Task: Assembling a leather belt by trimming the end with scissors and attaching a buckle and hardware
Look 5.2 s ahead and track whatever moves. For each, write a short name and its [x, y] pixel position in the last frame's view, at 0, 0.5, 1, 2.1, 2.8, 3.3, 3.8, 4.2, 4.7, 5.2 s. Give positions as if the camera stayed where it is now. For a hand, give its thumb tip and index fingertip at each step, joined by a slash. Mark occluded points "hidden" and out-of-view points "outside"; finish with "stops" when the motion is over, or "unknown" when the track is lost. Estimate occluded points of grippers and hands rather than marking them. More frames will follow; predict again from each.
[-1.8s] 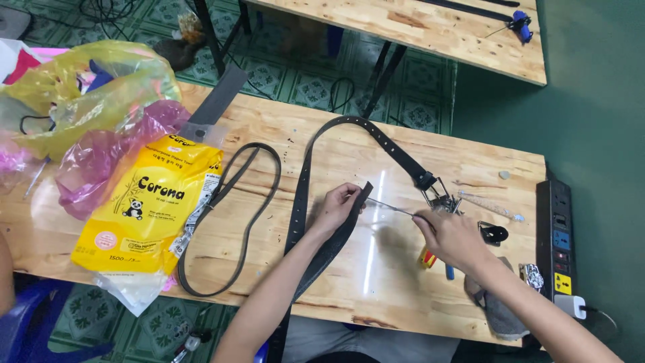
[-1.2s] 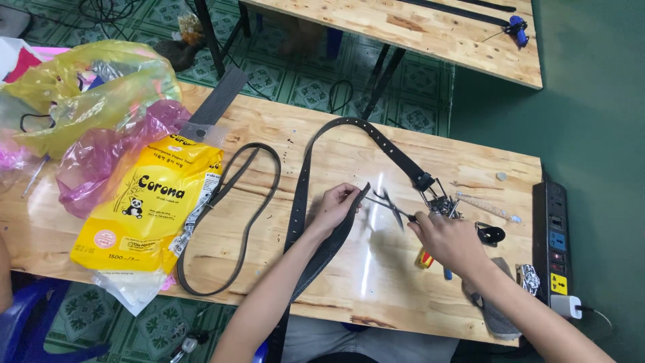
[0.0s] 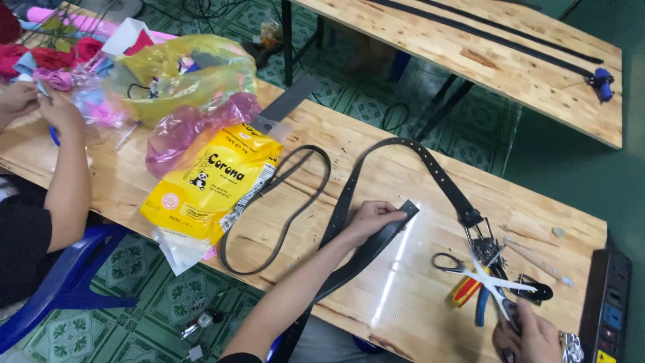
black leather belt: [363, 257] [370, 252] [382, 258] [377, 257] [369, 260] [370, 256] [366, 258] stops
black-handled scissors: [484, 279] [570, 281] [552, 277] [529, 262] stops
blue-handled cutting pliers: [486, 292] [486, 292] [486, 292] [486, 292] [521, 304] [430, 239] [427, 242] [426, 242] [419, 244] [421, 244]
left hand: [405, 216]/[400, 215] [407, 224]/[402, 214] [403, 223]/[412, 217] [415, 239]/[414, 225] [403, 240]/[411, 213] [396, 229]/[421, 211] [405, 227]/[419, 204] [410, 235]/[416, 205] [406, 234]/[411, 211] [407, 234]/[411, 219]
right hand: [518, 299]/[506, 313] [581, 307]/[563, 311] [552, 298]/[547, 295] [517, 295]/[525, 291] [506, 323]/[531, 313] [424, 256]/[424, 237] [429, 257]/[431, 240] [429, 256]/[437, 238] [424, 256]/[429, 236] [426, 257]/[430, 237]

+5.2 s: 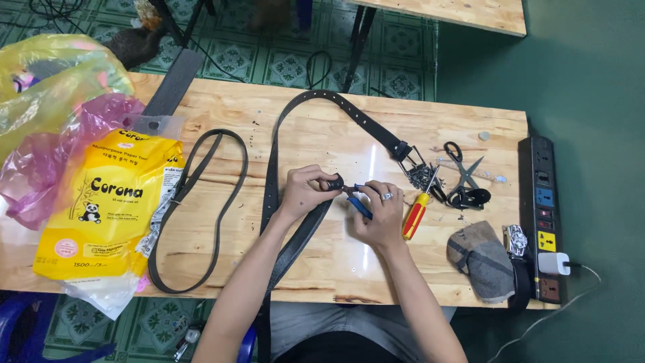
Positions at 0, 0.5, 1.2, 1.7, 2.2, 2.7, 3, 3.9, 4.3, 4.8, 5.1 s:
blue-handled cutting pliers: [356, 198] [355, 202] [372, 196] [359, 196] [361, 196] [365, 203] [362, 201] [370, 182] [365, 188] [368, 190] [360, 189]
left hand: [340, 193]/[338, 177] [339, 195]/[340, 180] [341, 193]/[336, 174] [335, 182]/[334, 168] [323, 174]/[328, 162] [324, 181]/[328, 165] [326, 179]/[333, 179] [319, 174]/[326, 173] [322, 171]/[327, 169] [321, 175]/[328, 170] [326, 177]/[331, 173]
right hand: [363, 209]/[359, 189] [349, 203]/[358, 196] [358, 194]/[368, 189] [347, 199]/[363, 187] [351, 200]/[362, 188] [357, 205]/[365, 198] [355, 205]/[363, 198] [361, 182]/[365, 179] [357, 189]/[365, 180] [356, 191]/[366, 183] [351, 192]/[365, 179]

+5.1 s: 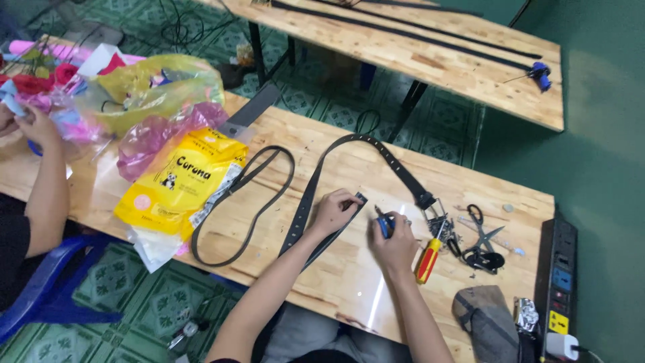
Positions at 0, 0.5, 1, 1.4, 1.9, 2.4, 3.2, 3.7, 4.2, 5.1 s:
black leather belt: [322, 246] [298, 224] [301, 221] [334, 238] stops
blue-handled cutting pliers: [383, 223] [387, 208] [393, 210] [387, 210] [377, 211] stops
left hand: [356, 204]/[361, 201] [358, 204]/[369, 192] [371, 204]/[377, 191] [367, 197]/[372, 198] [370, 196]/[370, 195] [366, 188]/[368, 195] [369, 195]/[369, 193] stops
right hand: [374, 222]/[389, 215] [378, 209]/[392, 201] [383, 206]/[396, 200] [380, 211]/[391, 197] [374, 216]/[382, 199] stops

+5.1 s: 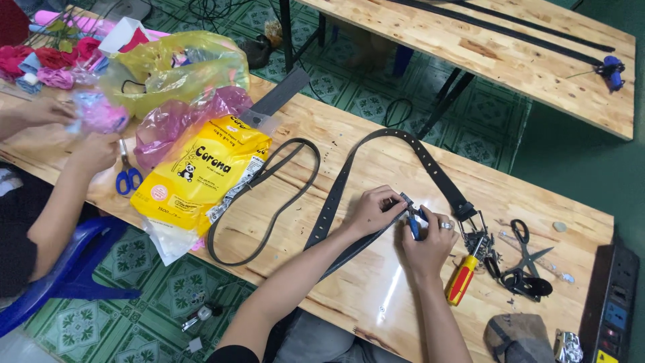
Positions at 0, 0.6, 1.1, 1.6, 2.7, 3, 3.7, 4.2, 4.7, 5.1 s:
black leather belt: [355, 246] [358, 247] [364, 245] [366, 245] [364, 246] [363, 247] [365, 248] stops
blue-handled cutting pliers: [414, 222] [427, 225] [437, 225] [440, 225] [435, 225] [436, 225] [438, 230] stops
left hand: [404, 203]/[404, 202] [394, 190]/[405, 203] [405, 220]/[417, 200] [399, 192]/[400, 206] [406, 207]/[407, 205] [403, 205]/[405, 209] [403, 207]/[407, 209] [416, 218]/[417, 218] [412, 207]/[418, 209] [413, 214]/[412, 217]
right hand: [409, 225]/[421, 209] [418, 218]/[429, 208] [419, 217]/[428, 212] [419, 218]/[427, 212] [421, 219]/[428, 210] [423, 218]/[429, 210] [422, 222]/[431, 214] stops

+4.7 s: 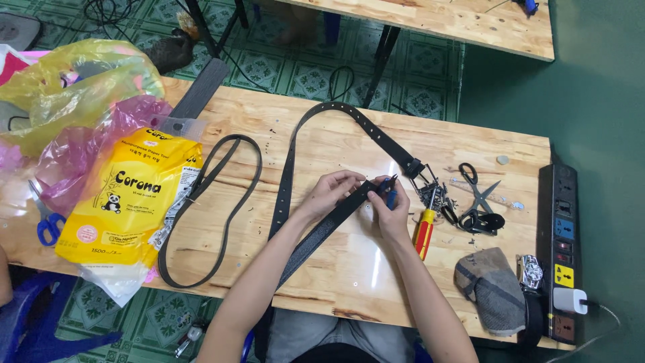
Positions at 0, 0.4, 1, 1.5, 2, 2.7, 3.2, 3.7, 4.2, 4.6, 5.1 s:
left hand: [356, 179]/[363, 179] [359, 186]/[360, 188] [361, 183]/[361, 190] [360, 191]/[362, 182] [355, 189]/[354, 179] [358, 189]/[359, 189] [359, 188]/[364, 196] [346, 174]/[350, 180] [365, 197]/[368, 187] [363, 193]/[367, 190] [361, 192]/[365, 186]

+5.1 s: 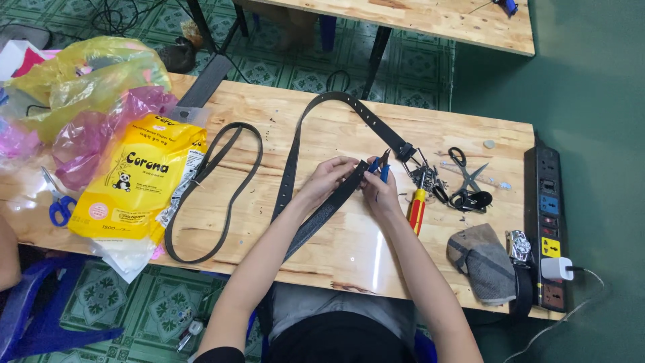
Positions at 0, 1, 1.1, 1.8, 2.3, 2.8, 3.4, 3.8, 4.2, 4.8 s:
black leather belt: [322, 214] [324, 214] [323, 215] [325, 211] [344, 185] [322, 199] [317, 210] [318, 218] stops
blue-handled cutting pliers: [383, 167] [379, 169] [378, 169] [379, 168] [378, 169] [373, 174] [371, 187] [374, 185] [369, 187] [363, 192]
left hand: [357, 165]/[361, 161] [349, 164]/[354, 161] [359, 172]/[362, 167] [337, 159]/[342, 161] [353, 193]/[348, 171] [341, 167]/[344, 165] [340, 164]/[344, 170] [343, 167]/[342, 176] stops
right hand: [362, 171]/[367, 159] [358, 173]/[363, 161] [359, 174]/[362, 163] [359, 172]/[365, 162] [357, 174]/[364, 165] [362, 174]/[373, 160] [363, 186]/[374, 168] [366, 184]/[378, 164] [362, 186]/[372, 167] [358, 194]/[361, 173]

